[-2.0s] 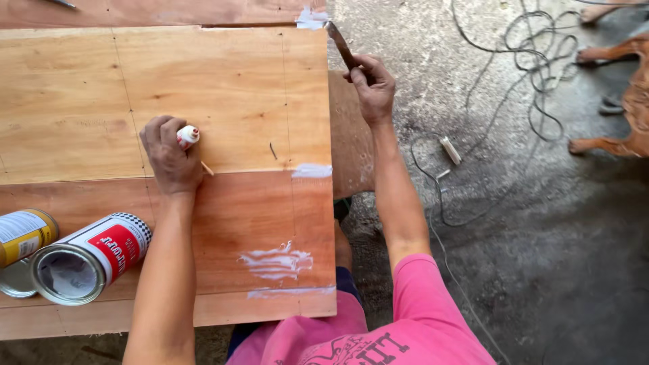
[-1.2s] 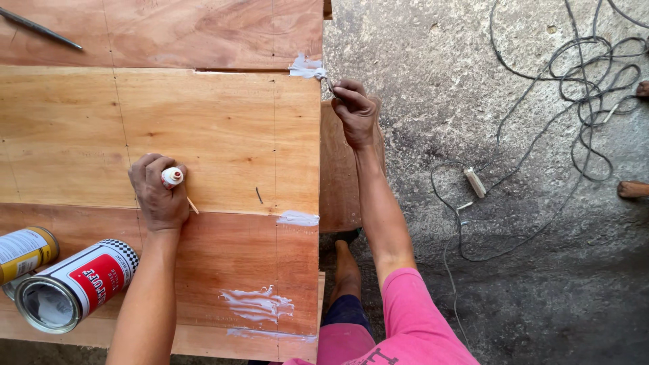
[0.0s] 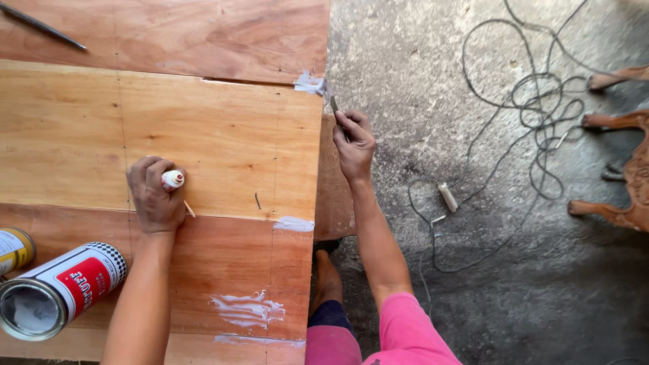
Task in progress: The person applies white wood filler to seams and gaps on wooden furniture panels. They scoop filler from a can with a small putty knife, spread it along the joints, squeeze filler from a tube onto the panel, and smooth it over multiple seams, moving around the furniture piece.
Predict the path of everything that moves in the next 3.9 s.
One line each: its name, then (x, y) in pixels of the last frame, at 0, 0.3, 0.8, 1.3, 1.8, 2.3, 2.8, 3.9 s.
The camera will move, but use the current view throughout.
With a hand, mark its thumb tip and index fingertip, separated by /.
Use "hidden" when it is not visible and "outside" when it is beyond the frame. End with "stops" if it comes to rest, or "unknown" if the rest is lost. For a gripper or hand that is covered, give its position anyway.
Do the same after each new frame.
small putty knife: (337, 113) (339, 110) (331, 106) (340, 110) (360, 82) (358, 87) (352, 93) (338, 301)
small white and red tube: (172, 180) (184, 176) (213, 166) (226, 164) (224, 169) (210, 176) (206, 181) hidden
left hand: (182, 170)/(171, 163) (190, 170)/(181, 161) (214, 166)/(202, 155) (222, 165)/(212, 153) (218, 170)/(210, 159) (211, 172)/(201, 164) (211, 175)/(199, 168) unknown
right hand: (337, 126)/(338, 112) (345, 133)/(346, 116) (319, 123)/(331, 106) (335, 127)/(343, 113) (377, 98)/(368, 87) (377, 90)/(370, 89) (364, 100)/(355, 101) (349, 320)/(346, 311)

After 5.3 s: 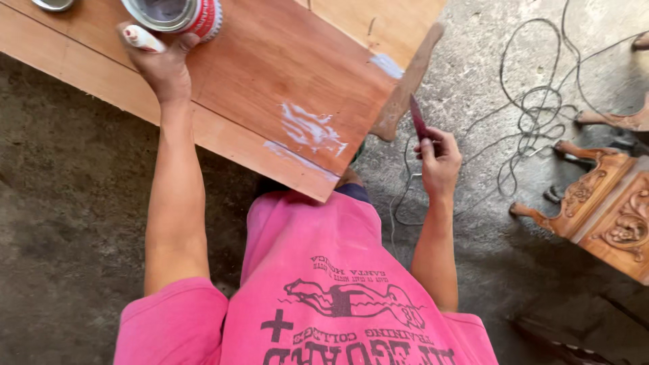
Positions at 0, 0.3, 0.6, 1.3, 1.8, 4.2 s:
small putty knife: (418, 120) (443, 146) (453, 151) (324, 91) (300, 59) hidden
small white and red tube: (143, 40) (146, 35) (147, 10) (275, 233) (360, 280) (397, 279)
open filler can with red and white label: (174, 13) outside outside (267, 222) (342, 271) (376, 258)
left hand: (198, 33)/(152, 21) (205, 22)/outside (202, 23)/outside (302, 191)/(251, 223) (367, 244)/(352, 276) (402, 238)/(384, 272)
right hand: (426, 140)/(428, 131) (448, 161)/(448, 152) (464, 170)/(466, 161) (348, 82)/(339, 84) (324, 51)/(313, 58) unknown

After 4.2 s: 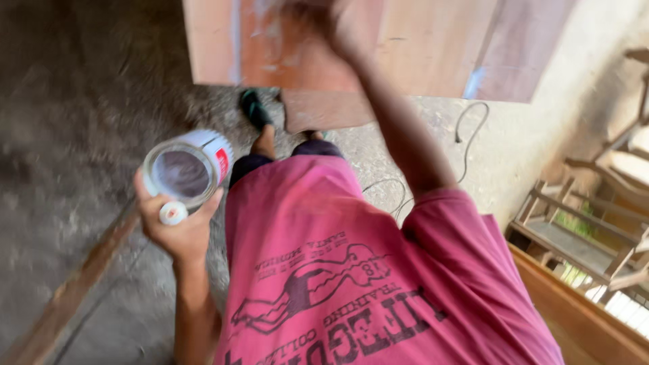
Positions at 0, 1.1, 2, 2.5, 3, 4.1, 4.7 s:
small putty knife: hidden (428, 100) (422, 116) (427, 116) (438, 111) (465, 94) (477, 83)
small white and red tube: (173, 213) (286, 114) (290, 114) (281, 113) (289, 113) stops
open filler can with red and white label: (189, 168) (312, 88) stops
left hand: (223, 189)/(170, 194) (317, 126)/(294, 105) (320, 126)/(301, 104) (313, 127)/(290, 104) (319, 129)/(299, 70) (313, 131)/(291, 73) (316, 132)/(294, 74)

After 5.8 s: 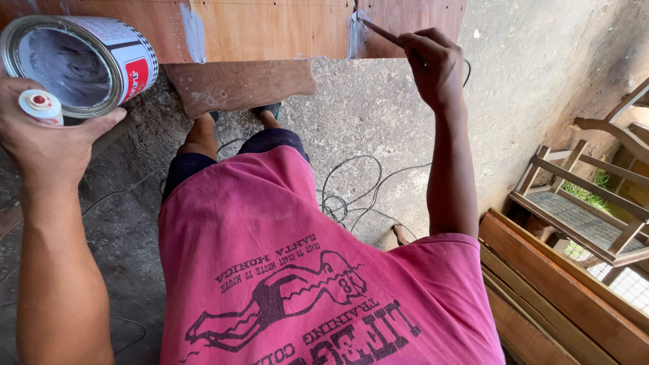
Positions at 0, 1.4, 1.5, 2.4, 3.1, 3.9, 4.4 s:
small putty knife: (385, 34) (388, 22) (400, 23) hidden (325, 83) (312, 51) (297, 50)
small white and red tube: (42, 106) (46, 111) (46, 111) (15, 105) outside outside (4, 108)
open filler can with red and white label: (78, 65) (77, 65) (77, 66) (63, 62) (65, 56) (63, 53) (73, 56)
left hand: (107, 126)/(54, 114) (124, 118)/(44, 99) (122, 120)/(47, 102) (92, 125)/(29, 105) (96, 107)/(5, 89) (83, 105)/outside (96, 104)/(7, 82)
right hand: (405, 42)/(401, 40) (409, 44)/(402, 37) (413, 36)/(406, 31) (402, 50)/(398, 47) (315, 99)/(323, 90) (296, 63)/(316, 58) (286, 59)/(305, 54)

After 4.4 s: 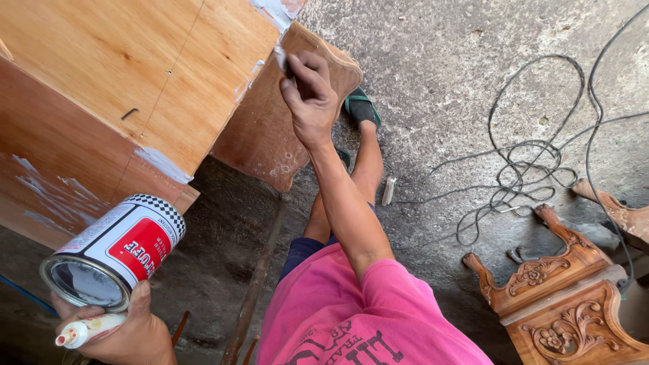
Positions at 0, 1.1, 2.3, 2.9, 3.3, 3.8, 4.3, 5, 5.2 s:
small putty knife: (284, 63) (311, 65) (308, 78) (279, 108) (282, 76) (286, 101) (308, 95) outside outside
small white and red tube: (89, 330) (88, 329) (109, 310) (128, 293) (131, 293) (129, 291) (151, 272) (119, 276) (132, 202)
open filler can with red and white label: (114, 253) (112, 251) (112, 255) (90, 274) (94, 271) (70, 291) (76, 285) outside outside
left hand: (144, 278)/(96, 301) (147, 280)/(86, 282) (161, 266)/(96, 290) (176, 258)/(73, 279) (178, 260)/(104, 283) (176, 259)/(75, 277) (185, 243)/(132, 271) (166, 226)/(96, 263) (175, 144)/(114, 186)
right hand: (285, 82)/(293, 58) (302, 81)/(313, 54) (334, 114)/(329, 89) (310, 120)/(299, 105) (281, 82)/(278, 74) (296, 110)/(290, 100) (326, 119)/(322, 101) outside outside

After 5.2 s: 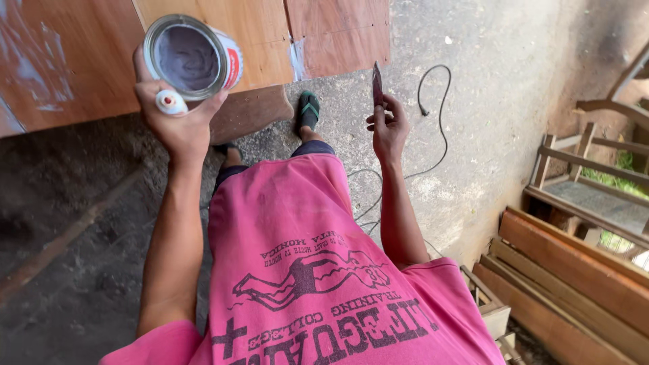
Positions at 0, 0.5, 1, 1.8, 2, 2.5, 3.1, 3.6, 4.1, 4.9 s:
small putty knife: (377, 88) (380, 33) outside outside outside (258, 7) (210, 94) (207, 94) (206, 89) (212, 74)
small white and red tube: (170, 102) (202, 107) (301, 73) outside stops
open filler can with red and white label: (193, 58) (203, 63) (194, 66) (194, 66) (197, 64) (214, 128) (207, 231) (205, 228) (212, 224) (214, 221)
left hand: (224, 95)/(172, 88) (241, 96)/(197, 94) (319, 74)/(290, 66) (265, 84)/(210, 115) (261, 68)/(187, 89) (267, 91)/(196, 114) (266, 184)/(218, 218) (267, 182)/(218, 218) (273, 183)/(223, 217) (275, 185)/(225, 215)
right hand: (378, 108)/(381, 96) (395, 62)/(392, 37) (427, 15)/outside outside outside (297, 11)/(274, 10) (238, 92)/(213, 100) (235, 91)/(211, 98) (230, 78)/(209, 84) (227, 65)/(211, 66)

